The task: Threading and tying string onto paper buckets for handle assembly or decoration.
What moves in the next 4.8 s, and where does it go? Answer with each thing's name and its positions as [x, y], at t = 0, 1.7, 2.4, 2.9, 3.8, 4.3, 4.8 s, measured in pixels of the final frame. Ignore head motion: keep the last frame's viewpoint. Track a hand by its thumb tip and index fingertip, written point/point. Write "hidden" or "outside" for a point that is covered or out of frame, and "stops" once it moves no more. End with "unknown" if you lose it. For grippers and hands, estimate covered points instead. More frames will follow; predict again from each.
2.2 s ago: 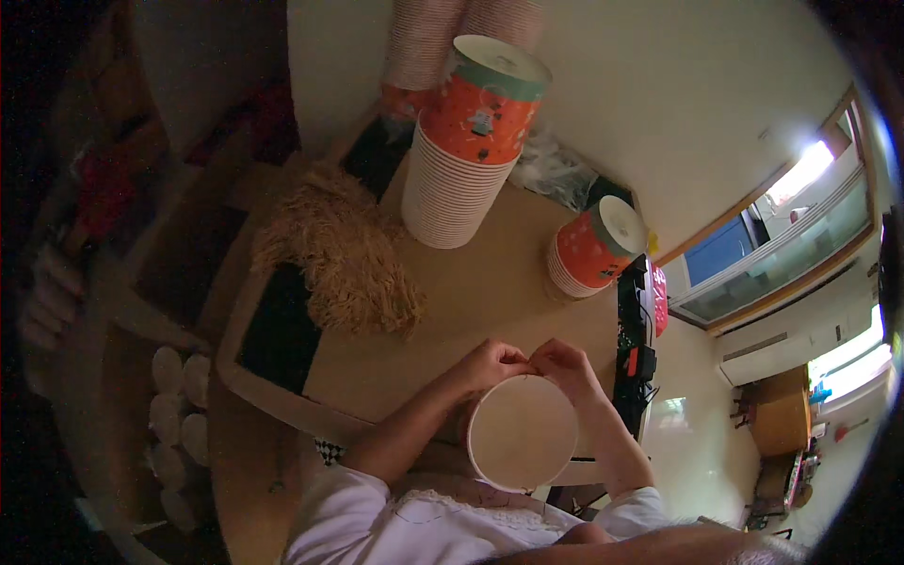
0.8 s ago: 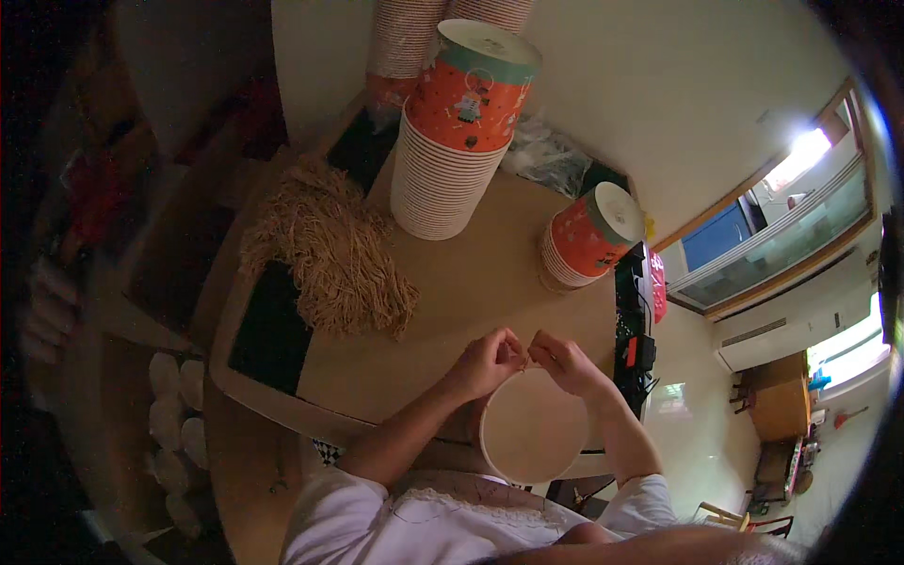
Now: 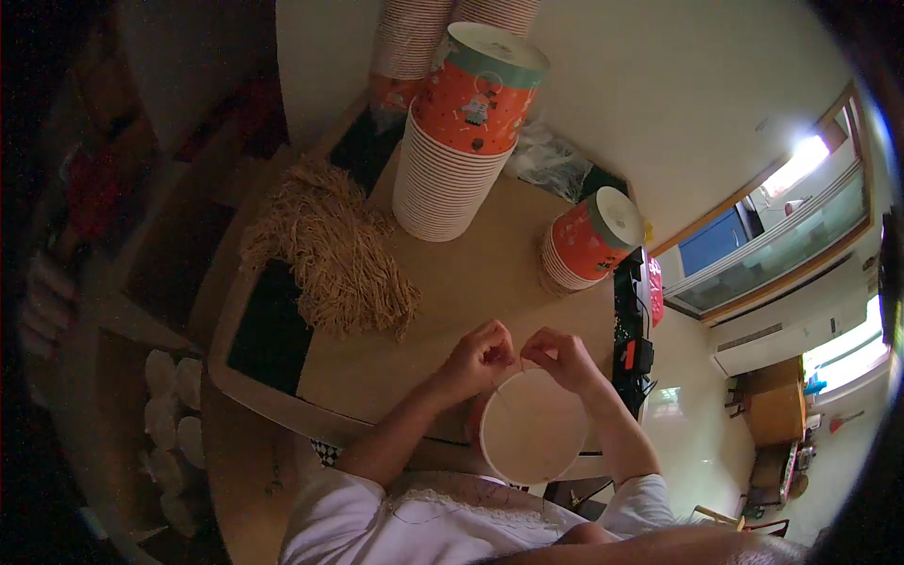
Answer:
thin tan string: [521, 364] [525, 367] [525, 366] [521, 373] [517, 377] [518, 375] [511, 380]
left hand: [511, 364]/[505, 367] [520, 358]/[520, 359] [522, 353]/[520, 358] [522, 344]/[523, 349] [522, 344]/[520, 347] [522, 345]/[525, 350] [516, 354]/[520, 360]

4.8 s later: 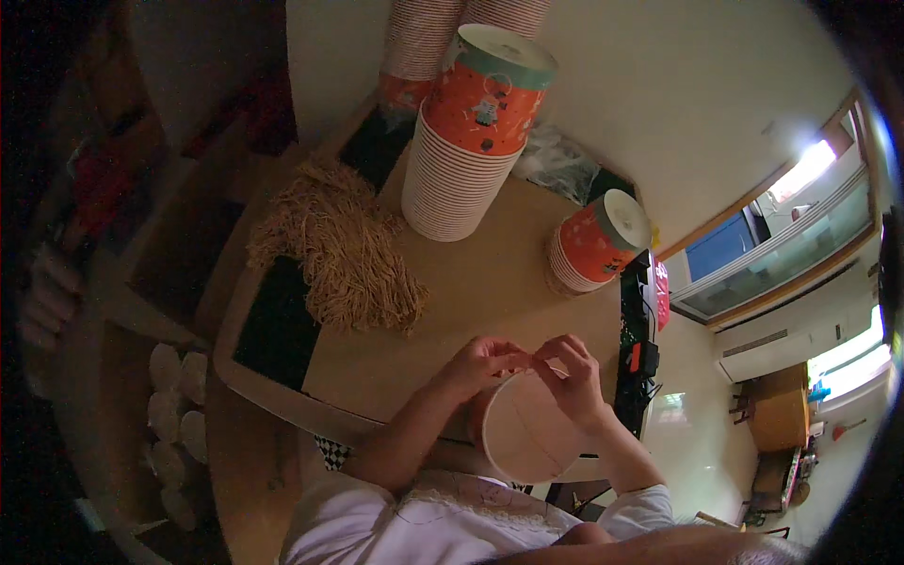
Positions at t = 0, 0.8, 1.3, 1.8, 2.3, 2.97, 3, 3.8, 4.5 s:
right hand: [537, 366]/[540, 356] [538, 360]/[533, 356] [535, 363]/[535, 358] [538, 357]/[537, 353] [536, 359]/[533, 343] [534, 357]/[530, 351] [534, 355]/[531, 351] [535, 347]/[534, 348] [534, 361]/[535, 356]

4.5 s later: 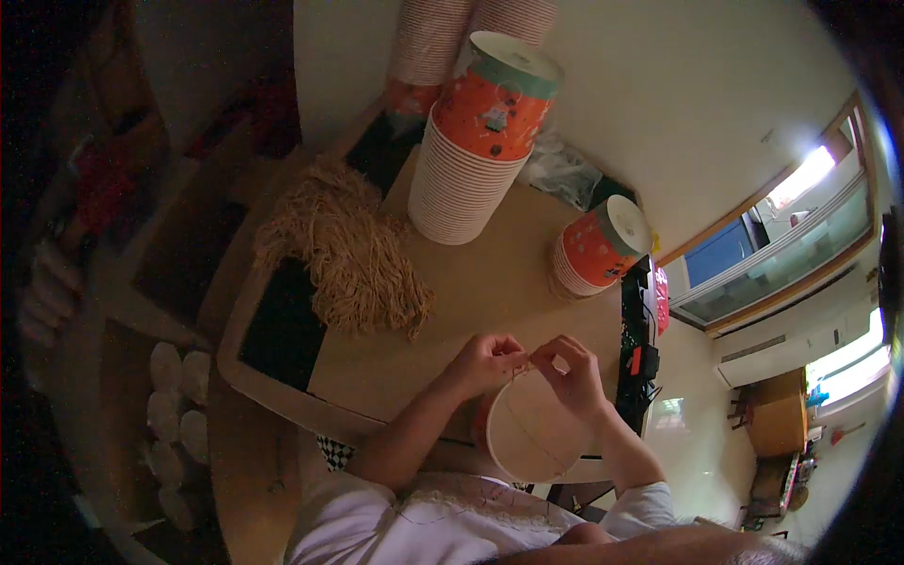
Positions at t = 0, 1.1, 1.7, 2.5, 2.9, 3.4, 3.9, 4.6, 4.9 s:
left hand: [526, 357]/[520, 361] [519, 357]/[521, 356] [515, 356]/[514, 351] [515, 350]/[519, 352] [522, 355]/[517, 353] [518, 354]/[516, 347] [520, 354]/[518, 346] [513, 349]/[513, 346] [511, 347]/[511, 345]
right hand: [538, 363]/[539, 358] [543, 361]/[535, 348] [530, 359]/[529, 356] [536, 364]/[532, 353] [537, 355]/[535, 350] [535, 355]/[534, 352] [534, 354]/[532, 349] [523, 363]/[527, 341] [519, 358]/[522, 335]

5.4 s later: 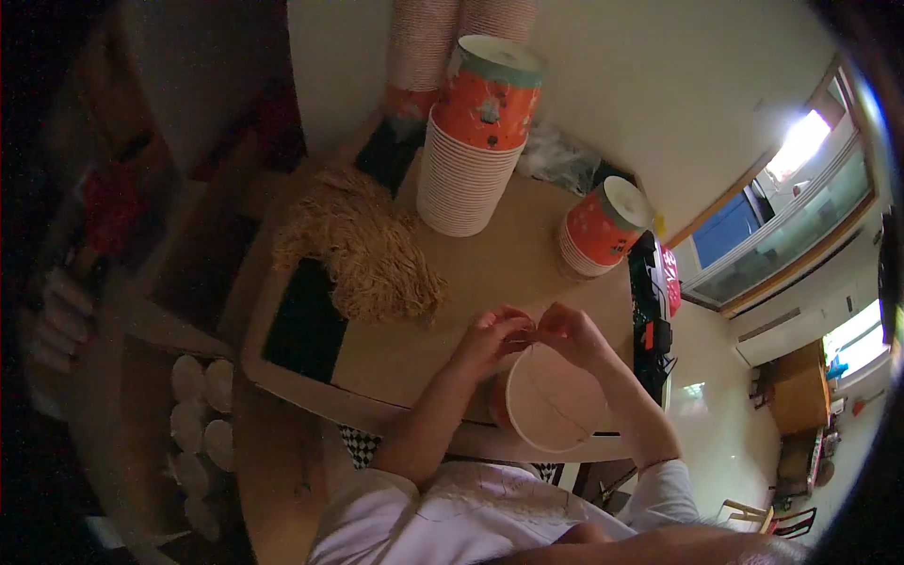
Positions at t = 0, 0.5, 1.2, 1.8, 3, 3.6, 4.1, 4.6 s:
left hand: [521, 319]/[526, 318] [517, 319]/[521, 317] [521, 335]/[522, 331] [524, 322]/[526, 324] [520, 335]/[518, 332] [526, 341]/[523, 338] [525, 342]/[516, 325] [522, 348]/[518, 343]
right hand: [533, 335]/[542, 323] [534, 338]/[537, 336] [536, 336]/[536, 336] [536, 340]/[534, 342] [536, 343]/[537, 342] stops

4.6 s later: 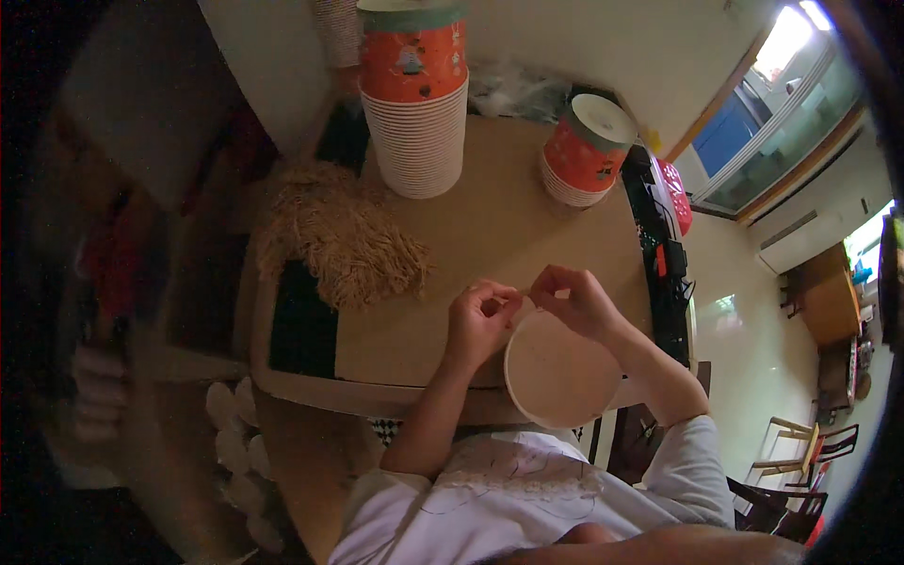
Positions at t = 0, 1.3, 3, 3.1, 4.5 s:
left hand: [517, 302]/[512, 297] [519, 302]/[517, 297] [527, 290]/[521, 280] [526, 290]/[521, 280] [538, 269]/[536, 271]
right hand: [536, 295]/[538, 294] [538, 299]/[538, 292] [544, 288]/[541, 276] [544, 289]/[540, 278] [550, 275]/[549, 265]

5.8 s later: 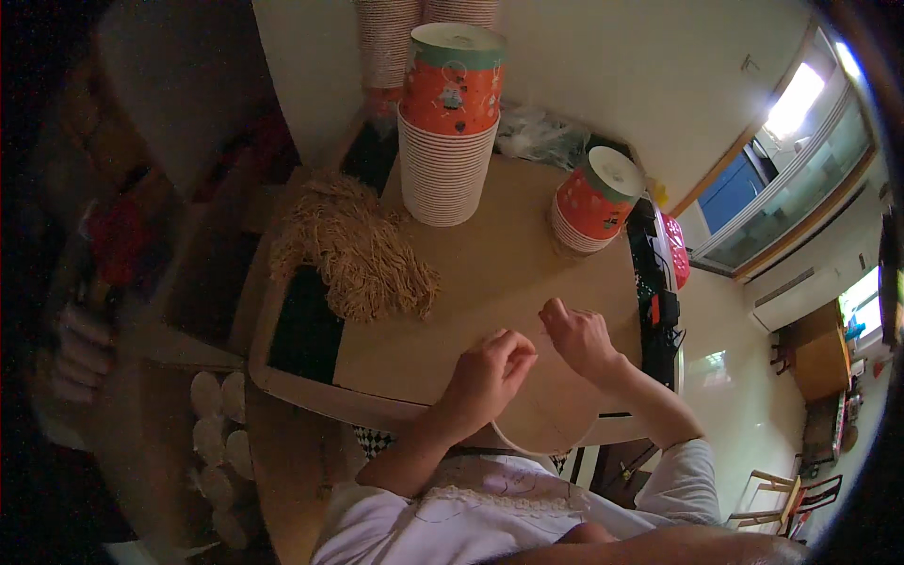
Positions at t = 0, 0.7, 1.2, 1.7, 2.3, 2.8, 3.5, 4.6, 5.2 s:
orange paper bucket with white interior: [545, 403] [533, 373] [540, 383] [552, 404] [558, 400] [562, 401] [559, 395] stops
thin tan string: [541, 336] [554, 318] [553, 307] [541, 336] [545, 337] [547, 341] [547, 336] [546, 332] [538, 337]
left hand: [530, 357]/[523, 352] [555, 322]/[538, 313] [547, 302]/[532, 301] [531, 347]/[532, 332] [535, 337]/[533, 333] [544, 345]/[545, 337] [540, 327]/[539, 333] [544, 318]/[549, 325] [537, 320]/[547, 324]
right hand: [545, 322]/[553, 315] [556, 304]/[564, 298] [558, 310]/[564, 300] [549, 333]/[552, 325] [552, 325]/[553, 321] [551, 325]/[553, 323] [555, 327]/[554, 323] [562, 327]/[563, 321] [557, 332]/[557, 325]

